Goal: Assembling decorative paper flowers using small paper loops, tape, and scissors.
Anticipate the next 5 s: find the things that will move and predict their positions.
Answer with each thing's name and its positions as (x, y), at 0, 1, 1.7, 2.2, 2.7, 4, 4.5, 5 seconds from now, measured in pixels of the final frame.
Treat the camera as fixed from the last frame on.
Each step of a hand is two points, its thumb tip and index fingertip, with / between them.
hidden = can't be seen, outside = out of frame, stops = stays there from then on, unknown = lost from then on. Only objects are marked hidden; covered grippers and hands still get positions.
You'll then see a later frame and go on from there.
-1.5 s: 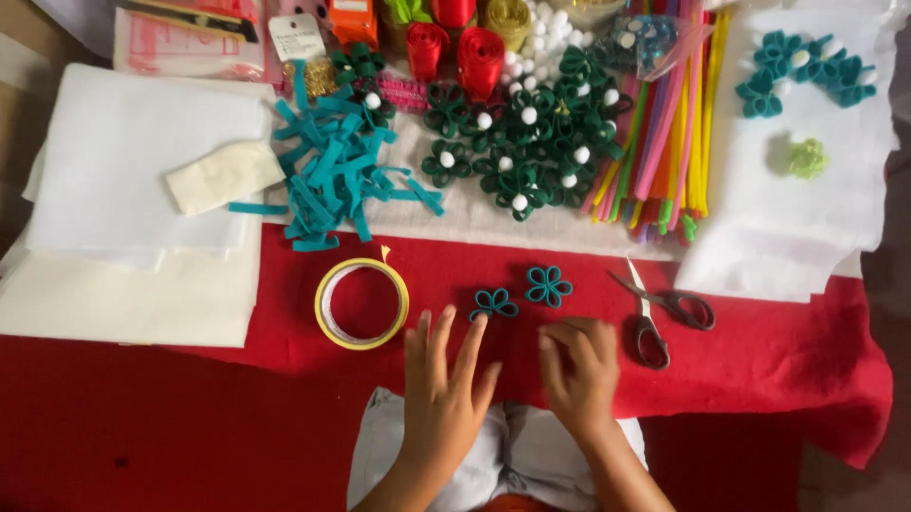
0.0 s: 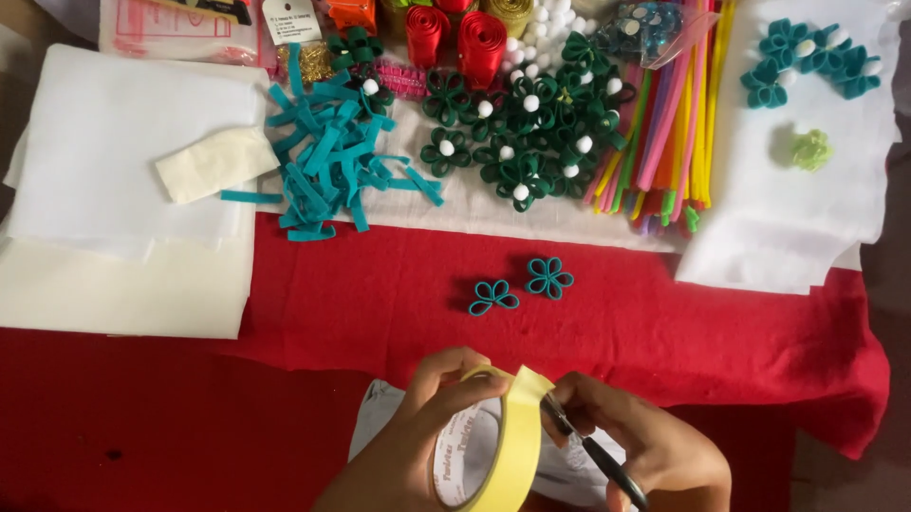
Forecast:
yellow tape roll: (487, 444) (495, 445) (499, 443) (500, 446) (502, 445) (507, 438) stops
black-handled scissors: (588, 447) (598, 444) (600, 436) (602, 440) (603, 438) stops
left hand: (500, 511)/(507, 396) outside/(522, 404) outside/(526, 400) outside/(531, 405) outside/(531, 404) outside/(536, 399) outside/(532, 401) outside/(531, 393)
right hand: outside/(547, 421) outside/(569, 430) (620, 493)/(577, 422) (619, 508)/(578, 429) (621, 505)/(580, 430) (619, 501)/(580, 426) (619, 503)/(580, 428) (611, 493)/(580, 424)

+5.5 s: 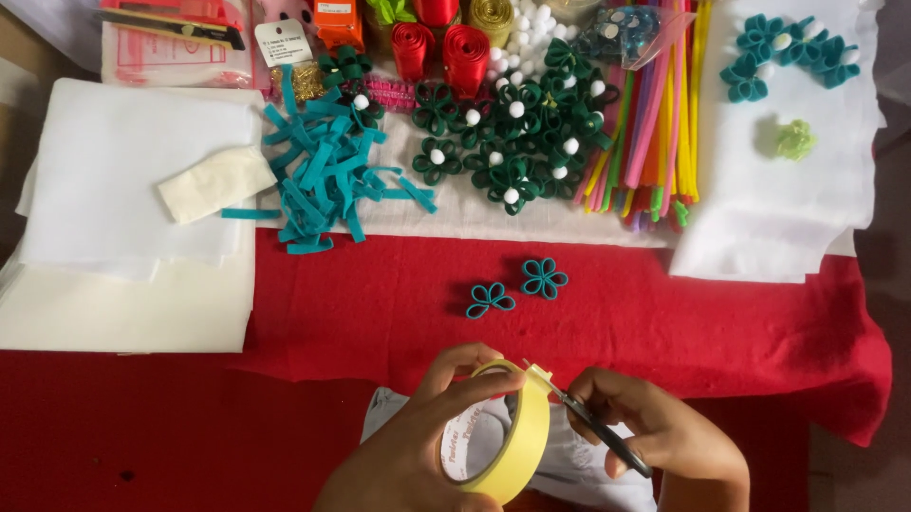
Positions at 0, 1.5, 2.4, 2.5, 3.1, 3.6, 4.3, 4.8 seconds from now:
yellow tape roll: (494, 434) (475, 422) (463, 400) (467, 400) (473, 402) (474, 394) (508, 433) (508, 428)
black-handled scissors: (592, 424) (608, 390) (631, 382) (635, 382) (641, 384) (663, 299) (641, 297) (641, 297)
left hand: outside/(522, 390) (443, 467)/(497, 370) (441, 396)/(502, 359) (444, 399)/(505, 359) (452, 408)/(512, 365) (451, 425)/(492, 329) (498, 498)/(506, 356) (505, 407)/(508, 347)
right hand: (602, 462)/(575, 416) (614, 437)/(590, 396) (677, 427)/(631, 385) (676, 422)/(639, 385) (679, 421)/(642, 388) (670, 327)/(680, 288) (572, 404)/(547, 376) (516, 396)/(507, 369)

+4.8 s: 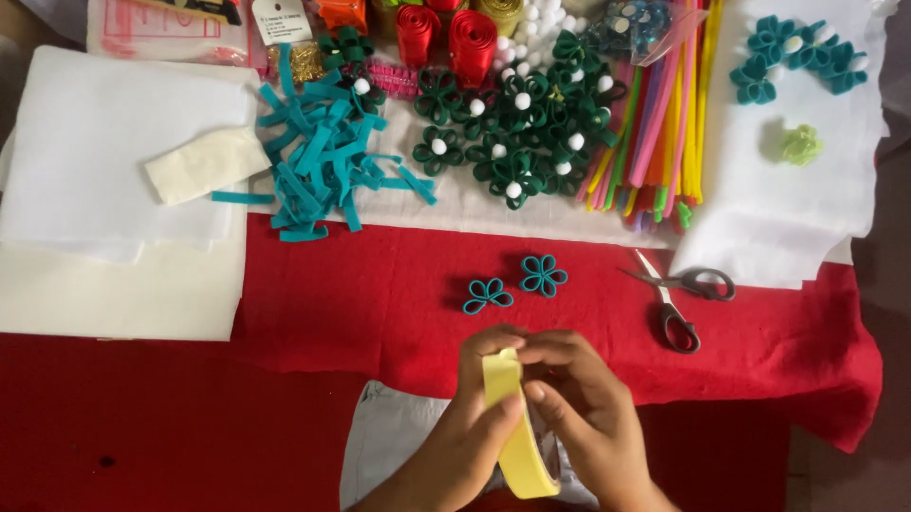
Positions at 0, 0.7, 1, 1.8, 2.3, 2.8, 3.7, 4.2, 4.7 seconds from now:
yellow tape roll: (521, 424) (516, 424) (517, 424) (480, 395) (364, 284) (370, 290) stops
left hand: (519, 402)/(521, 340) (518, 381)/(523, 370) (522, 384)/(526, 372) (493, 367)/(491, 347) (396, 270)/(375, 255) (378, 243)/(348, 207) (346, 187)/(321, 154) (317, 174)/(306, 135) (332, 148)/(314, 123)
right hand: (526, 390)/(517, 363) (539, 384)/(539, 372) (540, 381)/(539, 376) (596, 375)/(579, 345) (625, 358)/(571, 340) (662, 286)/(678, 268) (639, 276)/(643, 258) (642, 276)/(682, 239) (645, 277)/(685, 242)

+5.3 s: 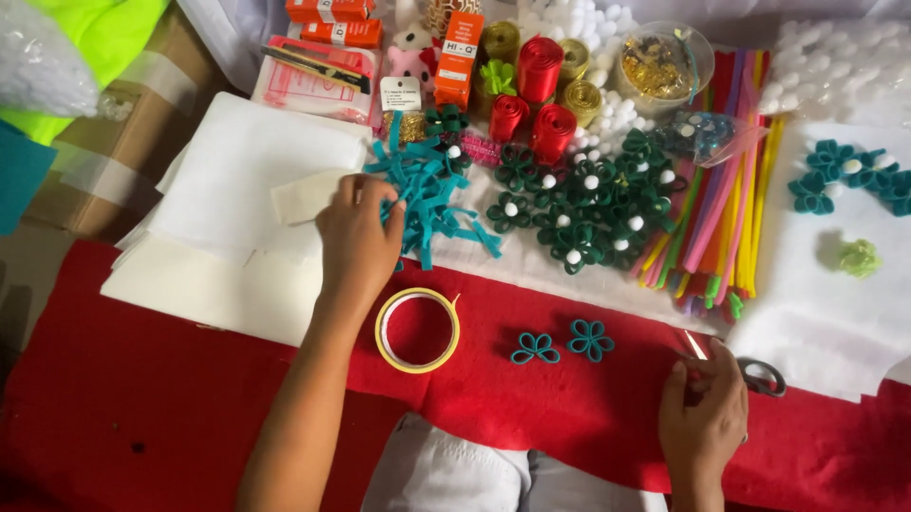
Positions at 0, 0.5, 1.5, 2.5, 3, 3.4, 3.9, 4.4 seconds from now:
teal paper strip for a petal loop: (384, 210) (541, 380) (590, 420) (581, 409) (585, 412) (576, 411) (568, 405) (570, 418)
small piece of yellow tape: hidden hidden (616, 355) (627, 382) (630, 389) hidden hidden hidden
left hand: (401, 208)/(393, 199) (531, 392)/(528, 371) (576, 433)/(601, 417) (569, 427)/(563, 412) (574, 427)/(569, 411) (574, 424)/(577, 403) (569, 420)/(574, 403) (573, 434)/(578, 414)
right hand: (683, 368)/(718, 343) (733, 417)/(775, 385) (599, 403)/(617, 354) (591, 427)/(631, 385) (592, 425)/(636, 391) (594, 430)/(626, 393) (600, 435)/(595, 428) (598, 432)/(592, 422)

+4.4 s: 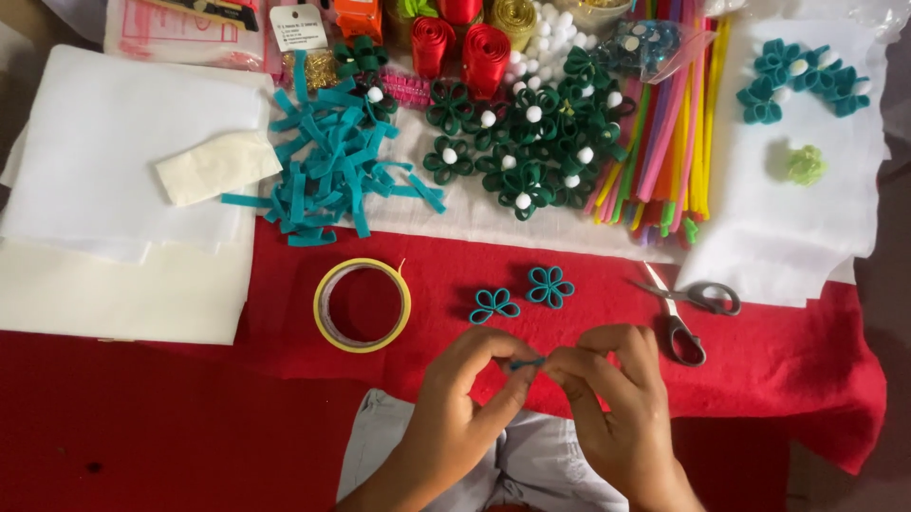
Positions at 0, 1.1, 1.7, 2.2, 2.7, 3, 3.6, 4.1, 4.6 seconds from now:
teal paper strip for a petal loop: (525, 364) (524, 353) (515, 359) (507, 364) (507, 370) (514, 369) (528, 368) stops
right hand: (556, 372)/(549, 364) (562, 378)/(554, 374) (552, 382)/(544, 362) (541, 384)/(540, 344) (550, 379)/(549, 367) (580, 375)/(583, 356) (556, 393)/(569, 363) (549, 390)/(592, 344) (551, 392)/(559, 378)

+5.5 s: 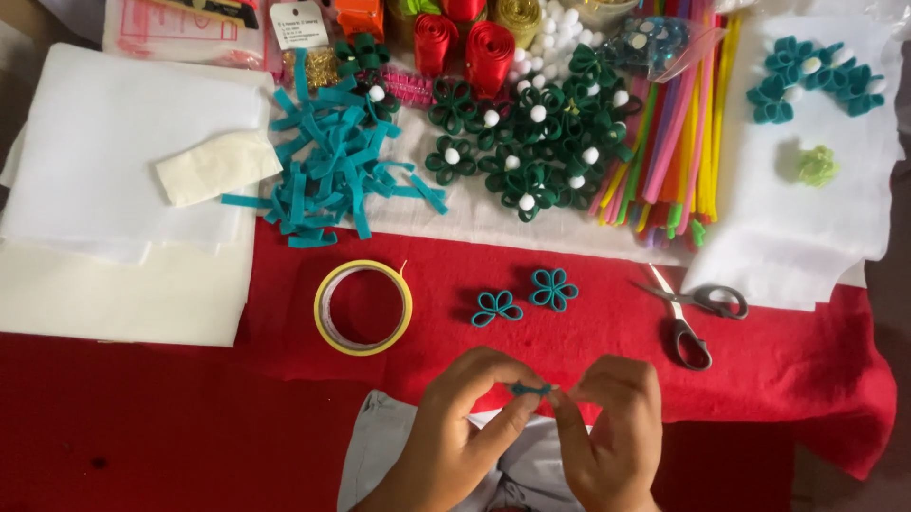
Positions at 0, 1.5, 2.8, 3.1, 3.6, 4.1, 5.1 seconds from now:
teal paper strip for a petal loop: (531, 390) (544, 393) (562, 336) (552, 343) (511, 356) (509, 342) (497, 328)
left hand: (531, 407)/(534, 387) (533, 440)/(520, 352) (477, 375)/(484, 344) (470, 358)/(478, 330) (470, 352)/(466, 314) (471, 346)/(464, 312) (474, 345)/(469, 317)
right hand: (553, 395)/(578, 387) (562, 400)/(569, 402) (594, 345)/(572, 333) (558, 358)/(558, 346) (507, 371)/(516, 350) (515, 361)/(514, 345) (502, 345)/(500, 331)

